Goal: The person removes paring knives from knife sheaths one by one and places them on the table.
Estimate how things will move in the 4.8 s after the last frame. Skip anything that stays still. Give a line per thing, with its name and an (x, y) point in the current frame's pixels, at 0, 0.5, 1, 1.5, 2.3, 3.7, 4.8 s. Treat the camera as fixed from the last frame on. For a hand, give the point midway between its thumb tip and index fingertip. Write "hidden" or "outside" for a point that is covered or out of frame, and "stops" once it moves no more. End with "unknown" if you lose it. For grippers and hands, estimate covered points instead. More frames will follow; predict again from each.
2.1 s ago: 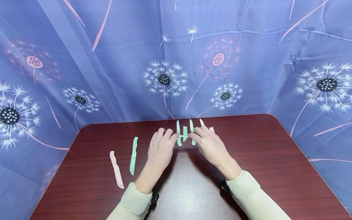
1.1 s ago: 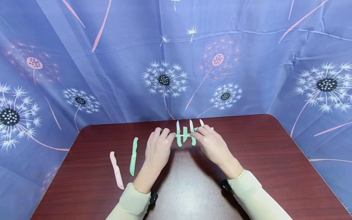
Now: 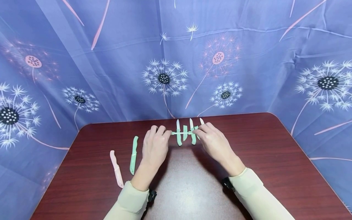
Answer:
green paring knife: (174, 133) (173, 133) (171, 132) (170, 131) (166, 131) (162, 128) (164, 133)
green knife sheath: (191, 133) (192, 132) (193, 131) (194, 131) (192, 130) (175, 126) (170, 131)
right hand: (199, 133) (199, 132) (200, 132) (199, 132) (197, 130) (179, 124) (173, 127)

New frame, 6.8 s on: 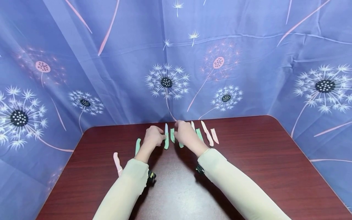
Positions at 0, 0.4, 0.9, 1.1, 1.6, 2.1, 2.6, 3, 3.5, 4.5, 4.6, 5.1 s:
green paring knife: (138, 147) (138, 147) (138, 147) (138, 147) (138, 154) (139, 154) (139, 152) (139, 153) (140, 152) (147, 146) (149, 146) (158, 142)
green knife sheath: hidden hidden (136, 167) (136, 167) (136, 166) (136, 166) (136, 165) (138, 166) (143, 164) (152, 158) (153, 158) (165, 155)
left hand: (166, 134) (162, 132) (151, 133) (147, 135) (140, 141) (140, 147) (141, 147) (142, 145) (143, 143) (149, 135) (150, 135) (157, 133)
right hand: (177, 129) (175, 132) (172, 140) (170, 144) (164, 151) (160, 155) (154, 157) (150, 158) (146, 158) (152, 154) (154, 153) (164, 150)

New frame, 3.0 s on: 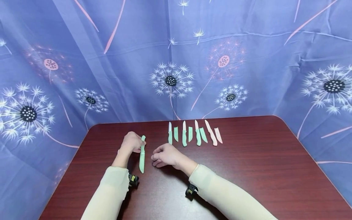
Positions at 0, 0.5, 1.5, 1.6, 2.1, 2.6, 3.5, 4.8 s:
green paring knife: (143, 150) (144, 149) (152, 143) (153, 142) (162, 139) (170, 137) (180, 135) (187, 131)
green knife sheath: (142, 163) (146, 161) (156, 156) (157, 156) (168, 154) (182, 151) (189, 140) (191, 137)
left hand: (146, 143) (147, 141) (153, 134) (154, 133) (160, 131) (168, 132) (180, 137) (183, 136)
right hand: (154, 156) (150, 156) (156, 152) (157, 151) (168, 149) (180, 147) (194, 140) (197, 136)

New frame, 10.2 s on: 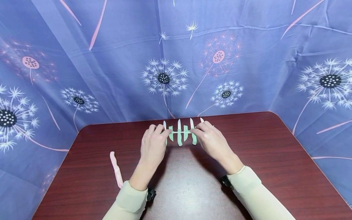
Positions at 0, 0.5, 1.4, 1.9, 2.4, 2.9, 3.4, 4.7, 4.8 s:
green paring knife: (172, 132) (169, 133) (159, 129) (152, 127) (145, 129) (146, 130) (146, 133) (149, 136) (149, 136)
green knife sheath: (190, 131) (190, 131) (183, 130) (174, 125) (167, 126) (161, 127) (158, 130) hidden hidden
left hand: (169, 132) (165, 133) (155, 131) (152, 130) (147, 130) (148, 132) (149, 134) (152, 137) (152, 137)
right hand: (196, 132) (195, 131) (185, 131) (177, 127) (169, 125) (164, 125) (162, 127) (159, 130) (158, 131)

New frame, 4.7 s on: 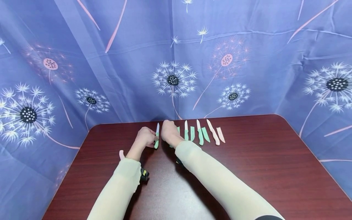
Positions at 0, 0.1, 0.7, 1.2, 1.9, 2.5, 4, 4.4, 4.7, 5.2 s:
pink paring knife in sheath: (122, 155) (122, 155) (122, 155) (122, 155) (122, 155) (122, 155) (126, 175) (130, 170) (131, 167) (136, 162)
left hand: (159, 137) (160, 137) (159, 137) (158, 136) (153, 133) (142, 138) (124, 153) (129, 157) (130, 152) (135, 149)
right hand: (166, 130) (166, 131) (166, 129) (166, 130) (165, 131) (164, 138) (148, 161) (142, 166) (138, 169) (138, 166)

